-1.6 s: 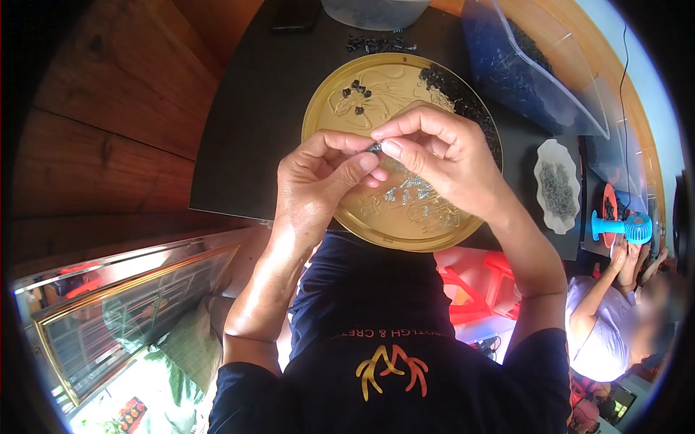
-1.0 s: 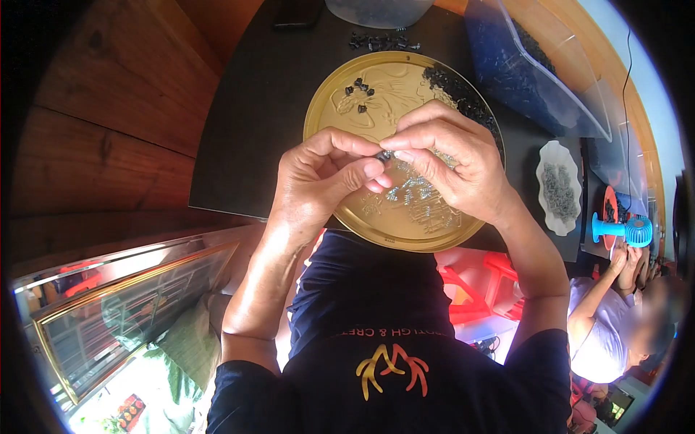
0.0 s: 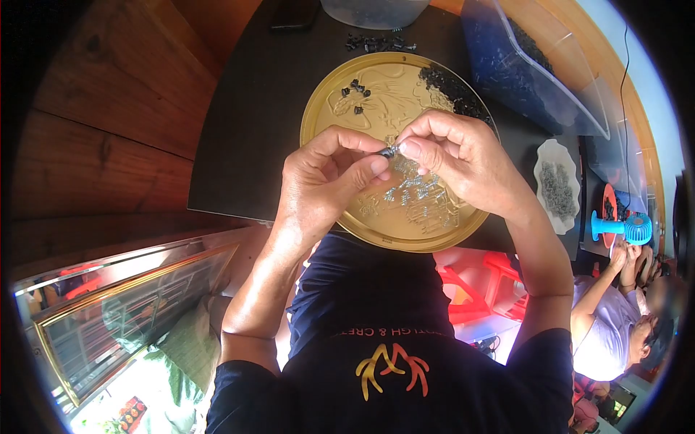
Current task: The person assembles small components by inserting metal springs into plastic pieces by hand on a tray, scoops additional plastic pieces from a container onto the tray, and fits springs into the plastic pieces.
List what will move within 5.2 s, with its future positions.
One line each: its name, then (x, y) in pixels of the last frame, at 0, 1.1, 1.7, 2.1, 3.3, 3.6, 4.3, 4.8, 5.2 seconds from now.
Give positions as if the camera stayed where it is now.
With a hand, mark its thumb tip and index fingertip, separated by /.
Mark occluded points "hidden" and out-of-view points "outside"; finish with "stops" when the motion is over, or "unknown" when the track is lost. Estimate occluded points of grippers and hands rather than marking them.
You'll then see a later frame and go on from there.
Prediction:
black plastic housing: (386, 153) (400, 154) (373, 128) (371, 136) hidden hidden hidden hidden hidden
small metal spring: (396, 149) (406, 132) (404, 133) (398, 139) (385, 130) (385, 133) (392, 141) (391, 138) (389, 135)
left hand: (384, 163)/(382, 149) (398, 164)/(399, 138) (385, 136)/(397, 124) (394, 146)/(393, 136) (382, 140)/(374, 133) (382, 144)/(371, 134) (383, 151)/(383, 138) (387, 148)/(382, 136) (382, 144)/(374, 136)
right hand: (406, 147)/(403, 147) (412, 136)/(407, 127) (414, 136)/(402, 112) (408, 142)/(399, 109) (394, 133)/(383, 119) (394, 136)/(385, 131) (406, 130)/(395, 125) (400, 129)/(393, 118) (400, 135)/(393, 116)

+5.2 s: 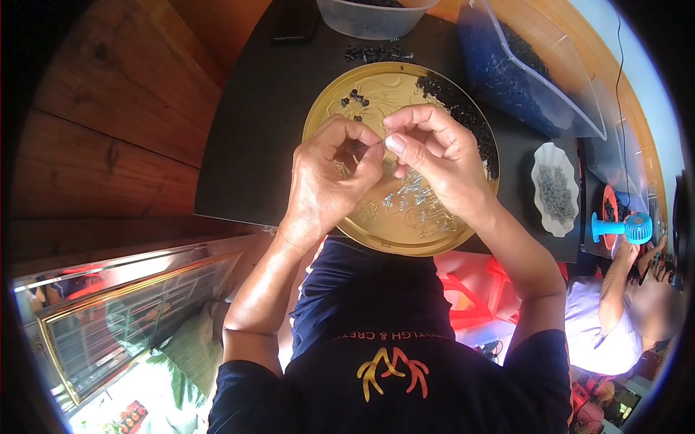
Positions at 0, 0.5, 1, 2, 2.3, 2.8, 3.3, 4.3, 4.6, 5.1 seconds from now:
black plastic housing: hidden hidden hidden hidden hidden hidden hidden (283, 148) (283, 148) (337, 154)
small metal spring: (384, 142) (379, 138) hidden hidden (347, 117) (359, 127) hidden hidden hidden (365, 135)
left hand: (378, 151)/(371, 144) (373, 149)/(365, 142) (327, 128)/(341, 122) (289, 139)/(303, 123) (316, 137)/(323, 122) (348, 138)/(349, 124) (271, 135)/(283, 125) (283, 151)/(280, 134) (280, 152)/(281, 141) (334, 162)/(335, 149)
right hand: (395, 142)/(388, 125) (391, 137)/(385, 140) (413, 119)/(403, 114) (359, 122)/(361, 116) (356, 125)/(356, 123) (372, 122)/(360, 127) (389, 117)/(388, 112) (393, 121)/(394, 117) (377, 137)/(382, 129) (375, 140)/(375, 134)

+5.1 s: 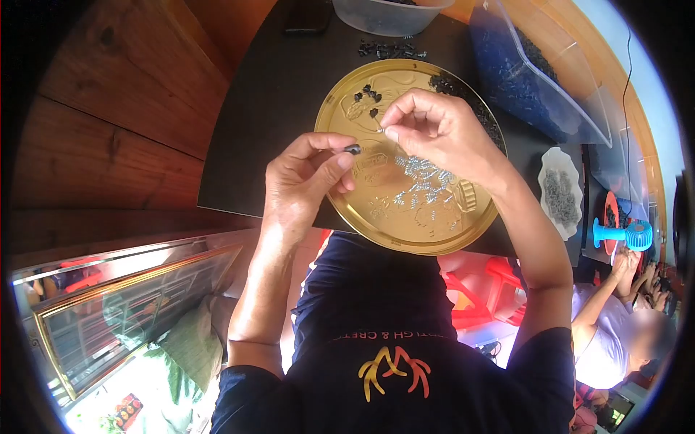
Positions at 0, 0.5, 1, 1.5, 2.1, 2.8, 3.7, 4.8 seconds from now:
black plastic housing: (352, 150) (375, 161) (342, 150) (345, 149) (351, 148) (361, 144) (400, 168) (401, 161)
small metal spring: (381, 131) (383, 158) hidden hidden hidden hidden hidden hidden
left hand: (349, 157)/(350, 144) (373, 168)/(374, 154) (341, 155)/(342, 146) (342, 153)/(345, 144) (347, 153)/(350, 142) (357, 149)/(360, 137) (398, 171)/(398, 162) (396, 166)/(397, 160)
right hand: (392, 136)/(392, 131) (390, 163)/(390, 157) (382, 111)/(380, 104) (394, 118)/(392, 112) (403, 119)/(403, 113) (409, 121)/(406, 120) (415, 173)/(400, 153) (411, 172)/(415, 167)

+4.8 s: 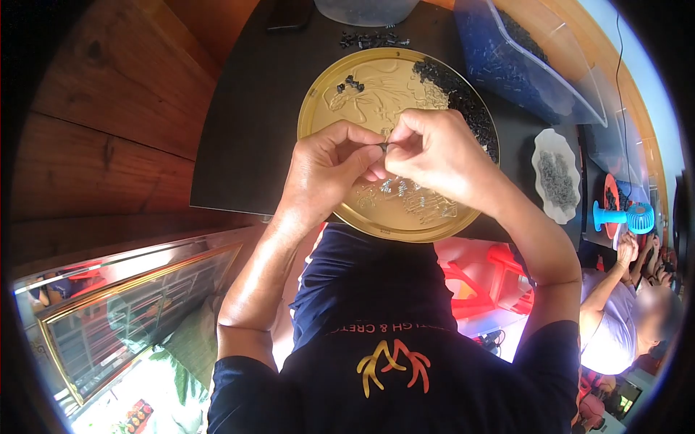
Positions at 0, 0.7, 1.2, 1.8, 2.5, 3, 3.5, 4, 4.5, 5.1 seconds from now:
black plastic housing: (383, 146) (398, 167) (392, 139) (385, 140) (385, 142) (384, 142) (386, 145) (392, 147) (398, 151) (413, 165)
small black plastic insert: (388, 145) (406, 168) (399, 140) (403, 140) (395, 141) (391, 142) (399, 145) (399, 146) (401, 151) (418, 166)
left hand: (378, 152)/(380, 146) (390, 174)/(398, 159) (386, 149)/(391, 130) (382, 143)/(385, 137) (383, 146)/(384, 137) (383, 150)/(384, 138) (384, 150)/(386, 140) (388, 154)/(391, 142) (393, 157)/(396, 149) (406, 171)/(415, 157)
right hand: (393, 157)/(398, 152) (421, 164)/(392, 170) (415, 141)/(399, 136) (415, 147)/(405, 136) (408, 139)/(394, 130) (403, 145)/(390, 146) (406, 150)/(398, 146) (404, 151)/(399, 149) (404, 159)/(411, 155) (436, 162)/(393, 167)

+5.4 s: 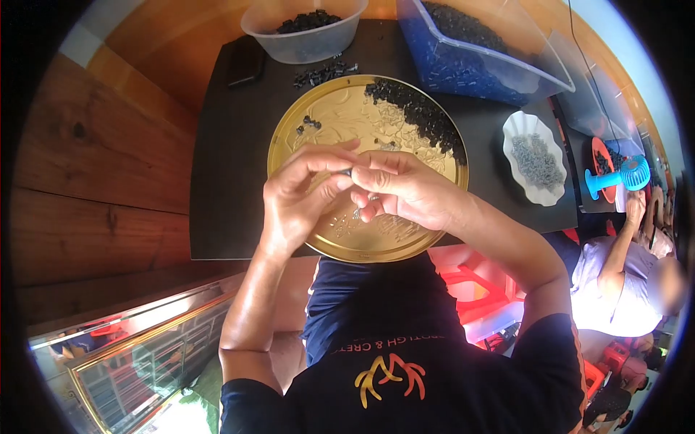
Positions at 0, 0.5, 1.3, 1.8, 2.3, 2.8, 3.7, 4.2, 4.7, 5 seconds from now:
pile of silver springs: (365, 213) (365, 213) (365, 213) (365, 213) (382, 193) (393, 209) stops
left hand: (351, 179)/(351, 163) outside (332, 185)/(338, 169) (354, 184)/(363, 167) (366, 167)/(370, 156) (374, 199)/(382, 190) (372, 133)/(384, 127) outside outside outside
right hand: (362, 169)/(340, 176) (419, 127)/(400, 128) (472, 180)/(462, 171) (441, 204)/(436, 195) (406, 160)/(390, 147) (423, 199)/(403, 190) (519, 99)/(503, 80) (500, 8)/(496, 27) (492, 5)/(497, 26) (473, 5)/(477, 26)

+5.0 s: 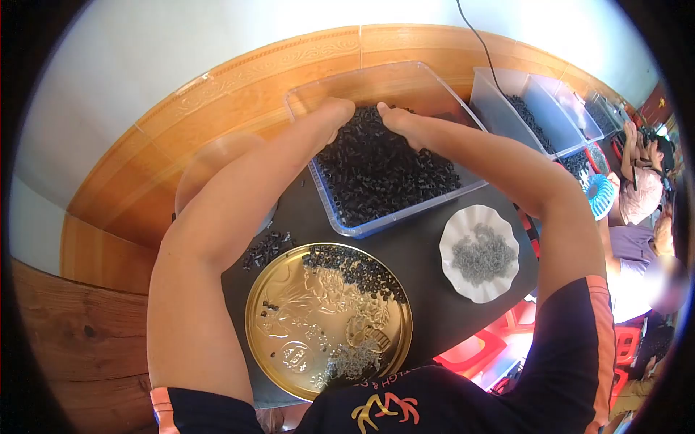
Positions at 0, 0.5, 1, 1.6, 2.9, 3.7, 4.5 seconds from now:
handful of black plastic pieces: (366, 122) (376, 92) (376, 102) (281, 303) (289, 335) (286, 334) (282, 304)
left hand: (349, 110)/(350, 117) (363, 84)/(368, 91) (359, 89)/(358, 86) (262, 312)/(272, 294) (233, 304)/(258, 306) (262, 340)/(261, 329) (317, 347)/(327, 336)
right hand: (381, 101)/(394, 117) (382, 89)/(370, 99) (389, 82)/(358, 87) (291, 290)/(281, 284) (275, 310)/(270, 306) (313, 303)/(303, 298) (392, 372)/(397, 365)

